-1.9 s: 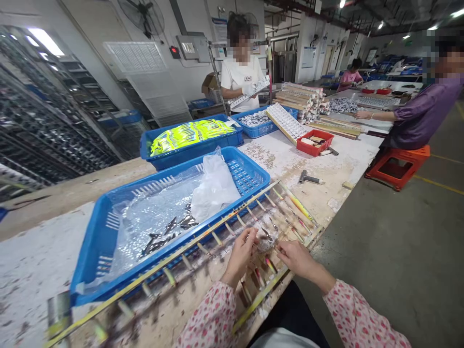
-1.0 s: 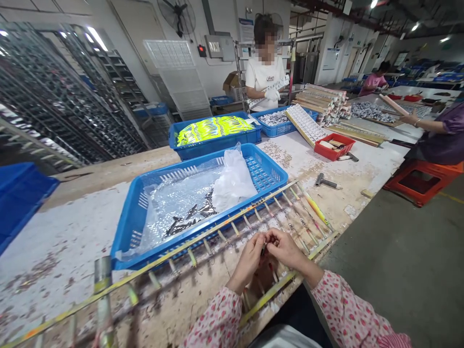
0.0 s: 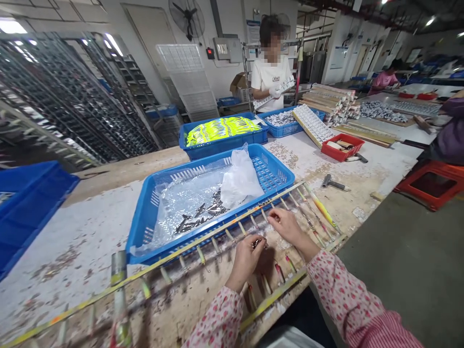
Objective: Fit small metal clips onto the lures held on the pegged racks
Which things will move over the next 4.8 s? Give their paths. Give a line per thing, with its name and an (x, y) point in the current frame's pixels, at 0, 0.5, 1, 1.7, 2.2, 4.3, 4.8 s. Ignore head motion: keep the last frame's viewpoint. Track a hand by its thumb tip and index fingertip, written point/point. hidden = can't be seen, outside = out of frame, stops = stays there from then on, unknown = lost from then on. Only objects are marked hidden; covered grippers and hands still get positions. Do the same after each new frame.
bunch of small metal clips: (257, 243) (261, 238) (266, 243) (266, 239) (270, 245) (247, 250) (249, 249)
left hand: (264, 241)/(267, 243) (268, 237)/(271, 241) (270, 242)/(273, 246) (272, 238)/(271, 248) (277, 244)/(272, 253) (253, 246)/(252, 247) (256, 246)/(259, 245)
right hand: (267, 221)/(265, 221) (263, 220)/(258, 220) (263, 220)/(258, 219) (283, 258)/(286, 261) (284, 261)/(281, 259) (259, 229)/(256, 230) (253, 224)/(247, 224)

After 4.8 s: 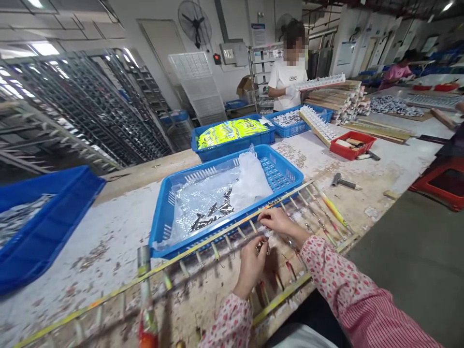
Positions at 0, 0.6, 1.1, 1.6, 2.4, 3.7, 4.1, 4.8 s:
bunch of small metal clips: (261, 246) (264, 247) (270, 252) (268, 247) (254, 259) (251, 256) (255, 258) (254, 261)
dark shiny metal clip: hidden hidden hidden hidden (264, 247) (249, 228) hidden hidden
left hand: (267, 243)/(270, 242) (270, 246)/(270, 251) (276, 251)/(273, 259) (275, 244)/(274, 244) (263, 256)/(264, 257) (258, 249)/(261, 251) (260, 251)/(258, 262) (260, 257)/(259, 266)
right hand: (263, 221)/(258, 222) (283, 264)/(282, 262) (284, 265)/(282, 261) (286, 260)/(283, 263) (265, 250)/(268, 252) (256, 232)/(251, 232) (271, 278)/(267, 277) (274, 274)/(267, 271)

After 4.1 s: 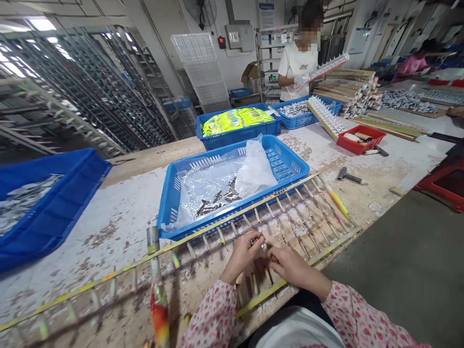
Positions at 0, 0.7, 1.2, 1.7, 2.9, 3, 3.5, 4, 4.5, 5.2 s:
bunch of small metal clips: (260, 244) (258, 246) (257, 246) (258, 246) (245, 261) (244, 262) (239, 254) (243, 249) (242, 252) (248, 261)
dark shiny metal clip: hidden hidden hidden (270, 251) (261, 245) stops
small silver metal clip: hidden hidden hidden hidden hidden hidden (238, 229) (236, 228) (248, 260) (252, 268)
right hand: (274, 263)/(270, 262) (277, 259)/(270, 256) (277, 259)/(269, 255) (276, 260)/(273, 248) (254, 256)/(259, 267) (256, 250)/(262, 264) (247, 229)/(245, 230) (245, 225)/(241, 226) (262, 270)/(259, 269) (261, 273)/(263, 270)

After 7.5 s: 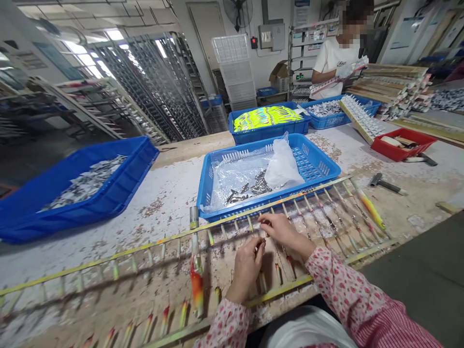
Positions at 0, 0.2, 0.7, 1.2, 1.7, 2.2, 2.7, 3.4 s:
bunch of small metal clips: (258, 247) (256, 250) (257, 254) (261, 258) stops
left hand: (266, 244)/(268, 244) (265, 245)/(265, 250) (264, 248)/(262, 257) stops
right hand: (264, 226)/(259, 226) (271, 259)/(272, 261) (274, 270)/(270, 269) (276, 270)/(269, 269) (275, 270)/(270, 268) (276, 271)/(270, 270) (275, 270)/(268, 267) (275, 270)/(265, 259)

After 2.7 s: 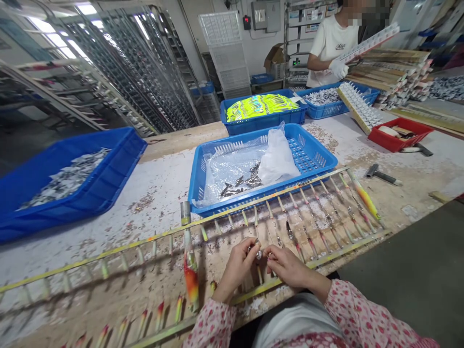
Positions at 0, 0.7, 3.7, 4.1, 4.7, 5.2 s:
bunch of small metal clips: (256, 251) (257, 252) hidden (243, 261) (236, 260) (250, 243)
small silver metal clip: hidden hidden hidden hidden (248, 257) (252, 216)
right hand: (271, 263)/(263, 261) (270, 263)/(260, 253) (281, 243)/(281, 239) (255, 261)/(249, 259) (254, 259)/(252, 262) (255, 216)/(250, 216)

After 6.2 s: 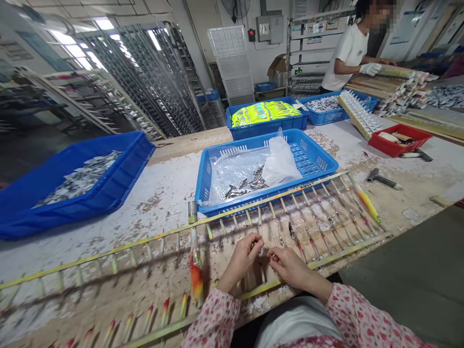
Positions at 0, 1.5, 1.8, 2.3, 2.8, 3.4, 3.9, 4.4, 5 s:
bunch of small metal clips: (256, 246) (252, 252) (250, 254) (241, 248) (245, 248) (243, 256) (247, 257) (248, 253) (238, 256)
small silver metal clip: (267, 254) hidden hidden hidden hidden (270, 243) (270, 243) (270, 243) hidden
small silver metal clip: hidden hidden (254, 242) (245, 227) (245, 225) (250, 261) (253, 262) (255, 257) hidden
left hand: (263, 241)/(260, 250) (251, 244)/(253, 241) (257, 253)/(259, 254) (248, 243)/(250, 242) (253, 243)/(255, 245) (246, 248)/(246, 255) (250, 252)/(250, 260) (251, 246)/(252, 249) (238, 250)/(240, 247)
right hand: (272, 261)/(266, 260) (260, 248)/(255, 250) (258, 244)/(253, 244) (248, 222)/(244, 223) (250, 222)/(244, 222) (257, 269)/(252, 271) (256, 272)/(257, 270) (259, 266)/(257, 271) (244, 258)/(248, 267)

